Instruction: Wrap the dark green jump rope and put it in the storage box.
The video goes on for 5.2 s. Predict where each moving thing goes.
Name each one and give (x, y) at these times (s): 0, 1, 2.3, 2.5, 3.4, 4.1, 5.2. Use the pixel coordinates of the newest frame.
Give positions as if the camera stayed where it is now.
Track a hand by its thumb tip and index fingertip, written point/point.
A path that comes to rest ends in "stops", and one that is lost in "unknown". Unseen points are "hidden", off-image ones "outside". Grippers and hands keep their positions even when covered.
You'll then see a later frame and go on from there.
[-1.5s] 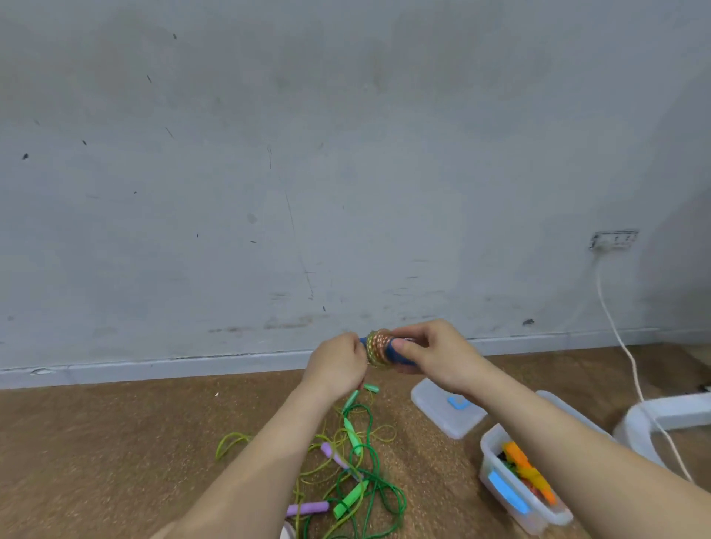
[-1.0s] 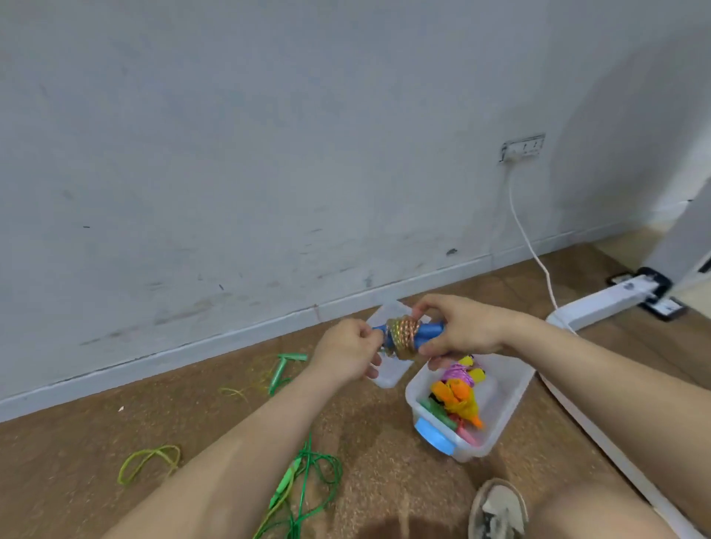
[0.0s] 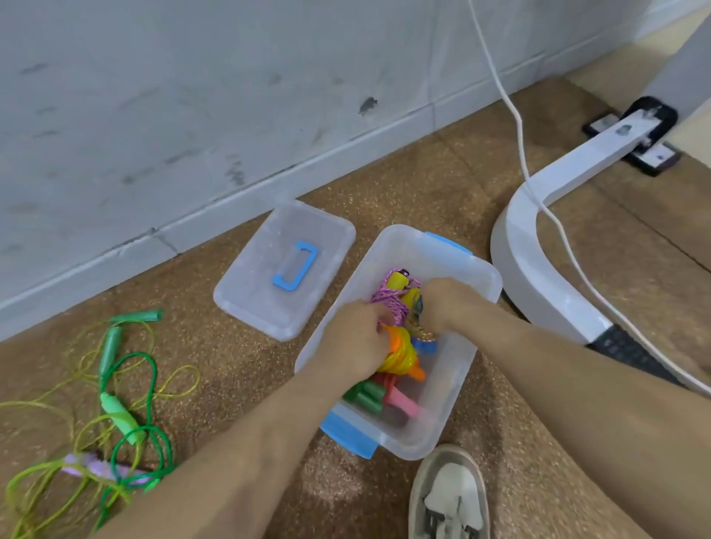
dark green jump rope with light green handles: (136, 439) (155, 496) hidden hidden hidden hidden hidden
left hand: (384, 326)/(395, 322) (168, 522)/(122, 479) unknown
right hand: (427, 313)/(435, 316) (170, 508)/(178, 442) unknown

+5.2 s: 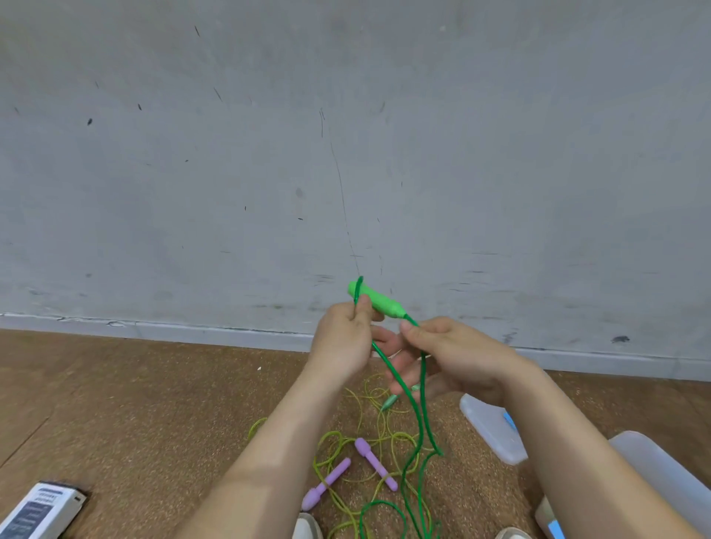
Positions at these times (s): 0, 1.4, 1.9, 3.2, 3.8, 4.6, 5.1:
dark green jump rope with light green handles: (394, 328) (390, 384) (394, 320) (345, 271) (352, 352) (377, 352) (383, 351)
left hand: (366, 292)/(385, 318) (278, 307)/(285, 281) (423, 401)/(445, 419) (315, 287)/(304, 301) (338, 286)/(353, 310) (383, 282)/(385, 308) (392, 296)/(392, 319)
right hand: (396, 323)/(381, 358) (402, 368)/(397, 394) (389, 305)/(382, 325) (443, 225)/(433, 200) (348, 344)/(337, 374) (353, 391)/(348, 384) (345, 366)/(368, 379)

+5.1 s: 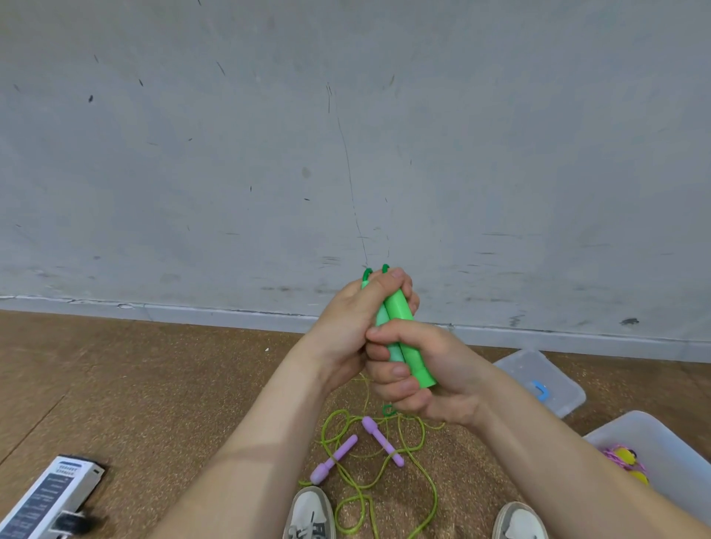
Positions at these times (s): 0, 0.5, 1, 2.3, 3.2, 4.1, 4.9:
dark green jump rope with light green handles: (397, 328) (410, 325) (423, 291) (403, 363) (441, 307) (418, 383) (455, 287)
left hand: (405, 273)/(405, 296) (406, 263)/(403, 313) (401, 265)/(405, 292) (440, 330)/(410, 347) (441, 317)/(436, 322) (434, 348)/(432, 373) (452, 303)/(451, 301)
right hand: (359, 342)/(382, 355) (383, 344)/(402, 353) (400, 305)/(410, 320) (396, 410)/(412, 402) (453, 332)/(466, 329) (429, 426)/(431, 412) (448, 332)/(453, 320)

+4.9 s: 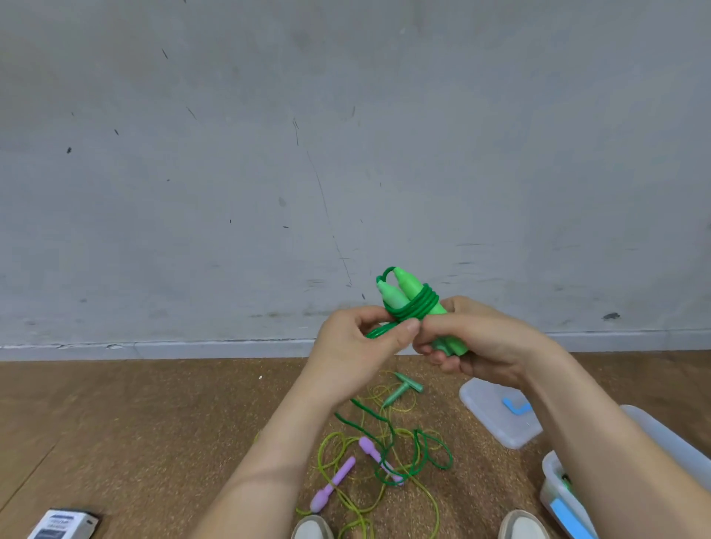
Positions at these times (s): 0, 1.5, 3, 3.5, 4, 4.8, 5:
dark green jump rope with light green handles: (414, 306) (375, 334) (419, 300) (390, 325) (373, 330) (375, 406) (369, 409)
left hand: (413, 320)/(414, 319) (382, 356)/(371, 373) (397, 357)/(388, 359) (394, 333)/(373, 345) (370, 347)/(354, 362) (382, 381)/(384, 371) (381, 377)/(383, 370)
right hand: (411, 349)/(415, 337) (379, 354)/(396, 350) (420, 334)/(424, 334) (410, 344)/(418, 344) (373, 350)/(397, 353) (370, 436)/(402, 413) (360, 439)/(380, 420)

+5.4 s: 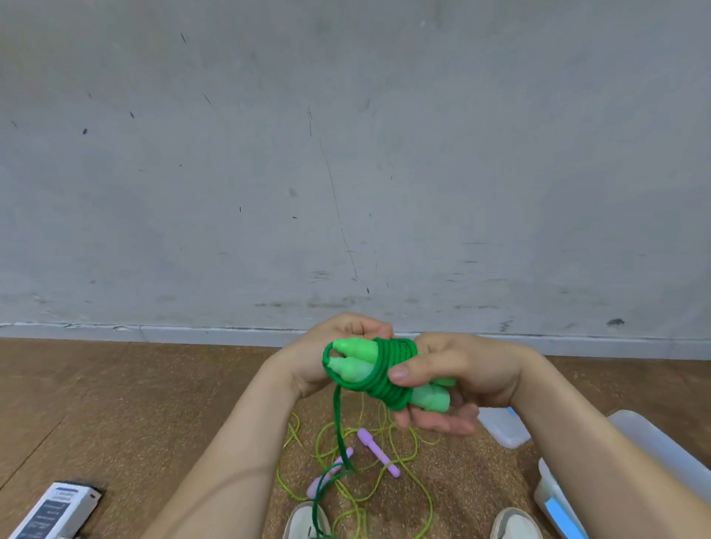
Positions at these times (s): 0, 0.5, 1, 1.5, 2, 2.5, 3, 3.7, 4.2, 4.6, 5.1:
dark green jump rope with light green handles: (387, 372) (390, 367) (412, 301) (399, 341) (405, 364) (378, 393) (394, 313) (419, 341) (390, 392) (376, 380) (419, 294)
left hand: (392, 340)/(389, 358) (372, 365)/(382, 376) (383, 322)/(364, 350) (396, 345)/(393, 336) (415, 366)/(401, 351) (394, 393)/(385, 370) (401, 304)/(398, 327) (418, 347)/(412, 341) (387, 372)/(392, 355) (381, 360)/(374, 352) (392, 326)/(400, 323)
right hand: (387, 379)/(399, 420) (398, 415)/(408, 415) (411, 335)/(426, 337) (386, 380)/(422, 364) (386, 393)/(430, 394) (358, 419)/(386, 417) (394, 292)/(401, 354) (407, 310)/(434, 355) (370, 350)/(417, 412) (356, 391)/(395, 400) (409, 285)/(417, 329)

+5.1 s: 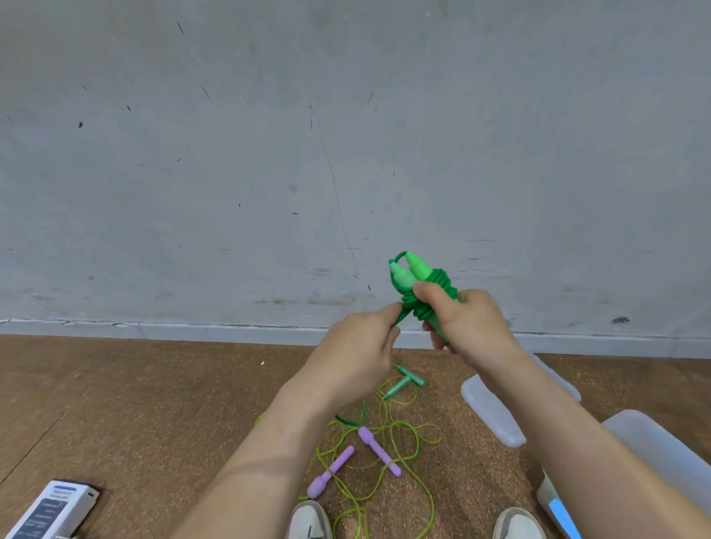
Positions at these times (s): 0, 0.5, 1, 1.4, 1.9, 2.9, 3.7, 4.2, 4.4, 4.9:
dark green jump rope with light green handles: (424, 292) (414, 351) (405, 360) (393, 363) (398, 329) (415, 319) (384, 312) (382, 312) (388, 313) (401, 310)
left hand: (396, 326)/(405, 322) (405, 337)/(407, 333) (416, 347)/(416, 341) (395, 321)/(388, 328) (372, 318)/(388, 319) (416, 345)/(414, 329) (354, 282)/(351, 285) (335, 315)/(344, 282) (339, 286)/(337, 234) (393, 341)/(395, 318)
right hand: (414, 283)/(422, 329) (394, 358)/(418, 366) (370, 373)/(386, 381) (383, 389)/(382, 379) (388, 331)/(368, 297) (407, 296)/(397, 302) (361, 306)/(378, 305) (359, 308)/(381, 302) (363, 310)/(385, 300) (373, 307)/(398, 297)

